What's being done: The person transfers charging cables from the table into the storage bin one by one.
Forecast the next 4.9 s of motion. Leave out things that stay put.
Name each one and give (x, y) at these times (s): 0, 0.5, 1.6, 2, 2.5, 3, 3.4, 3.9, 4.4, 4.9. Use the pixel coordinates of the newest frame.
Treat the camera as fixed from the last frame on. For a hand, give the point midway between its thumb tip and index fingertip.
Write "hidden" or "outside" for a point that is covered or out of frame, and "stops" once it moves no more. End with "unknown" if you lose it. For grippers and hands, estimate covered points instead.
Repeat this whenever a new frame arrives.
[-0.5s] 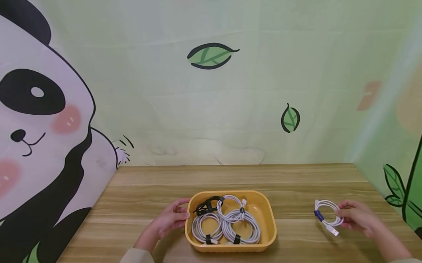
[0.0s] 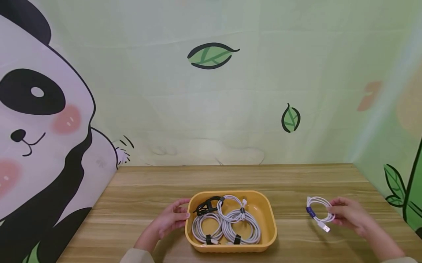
coiled white charging cable with blue strap: (320, 211) (311, 208) (288, 209) (280, 207) (272, 205) (266, 205) (263, 206) (261, 206) stops
right hand: (314, 202) (305, 200) (284, 199) (277, 197) (269, 195) (264, 194) (260, 195) (258, 194) (256, 194) (255, 195)

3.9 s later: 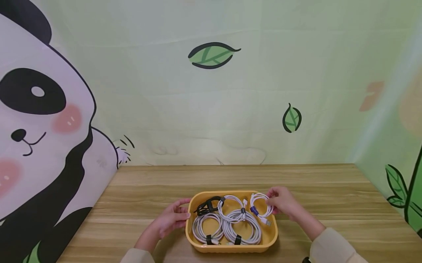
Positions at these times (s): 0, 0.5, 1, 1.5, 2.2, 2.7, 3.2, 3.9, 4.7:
coiled white charging cable with blue strap: (262, 207) (261, 207) (260, 208) (259, 208) (260, 209) (262, 212) (259, 213) (265, 221) (265, 221)

